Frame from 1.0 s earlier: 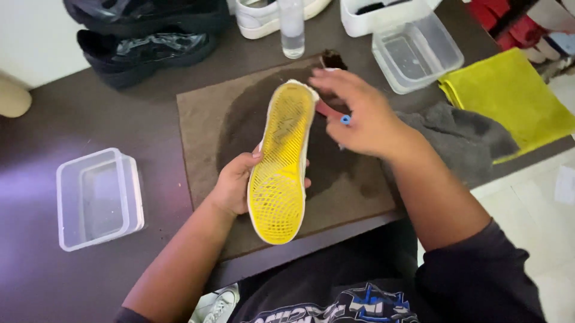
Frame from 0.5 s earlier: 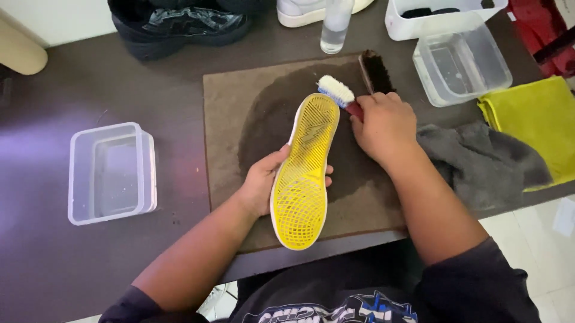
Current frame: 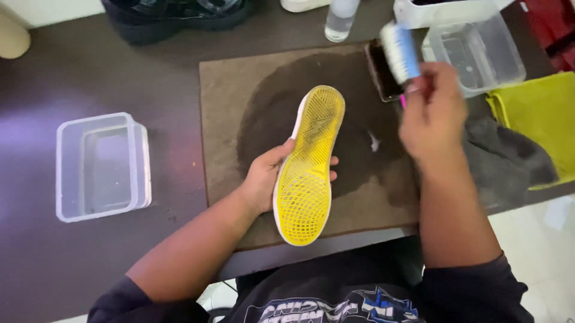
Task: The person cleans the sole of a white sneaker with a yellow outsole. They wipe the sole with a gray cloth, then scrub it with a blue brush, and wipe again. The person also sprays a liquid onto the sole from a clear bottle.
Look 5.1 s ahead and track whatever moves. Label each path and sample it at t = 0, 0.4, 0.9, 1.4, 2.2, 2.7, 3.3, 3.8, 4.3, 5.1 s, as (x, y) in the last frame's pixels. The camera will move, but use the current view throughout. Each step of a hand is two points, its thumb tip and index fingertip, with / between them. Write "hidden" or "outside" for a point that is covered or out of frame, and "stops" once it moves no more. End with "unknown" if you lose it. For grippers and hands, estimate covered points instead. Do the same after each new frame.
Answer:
blue scrub brush with red handle: (408, 74) (498, 44) (472, 54) (514, 36) (501, 59) (376, 126) (382, 85) (356, 109) (356, 115) (356, 115)
clear flip-cap bottle: (341, 16) (341, 16) (341, 16) (341, 16) (341, 16) (341, 16) (341, 16) (341, 16) (341, 16) (373, 43)
left hand: (292, 144)/(324, 147) (296, 146)/(330, 149) (296, 145)/(331, 150) (296, 145)/(330, 149) (295, 149)/(330, 150) (297, 145)/(315, 128) (290, 142)/(306, 125) (284, 137)/(299, 119) (282, 136)/(306, 127) (282, 136)/(307, 128)
right hand: (417, 89)/(421, 73) (501, 51)/(505, 48) (478, 52)/(483, 54) (515, 44)/(527, 37) (496, 62)/(513, 63) (384, 116)/(399, 115) (401, 85)/(396, 95) (360, 131)/(361, 117) (353, 26)/(371, 4) unknown

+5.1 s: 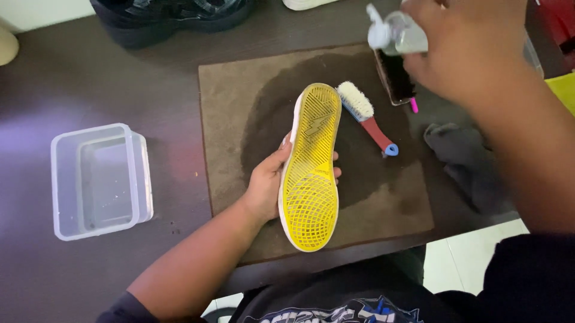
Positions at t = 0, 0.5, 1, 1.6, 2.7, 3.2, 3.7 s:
clear flip-cap bottle: (385, 41) (411, 63) (407, 56) (404, 53) (409, 72) (410, 82) (423, 59)

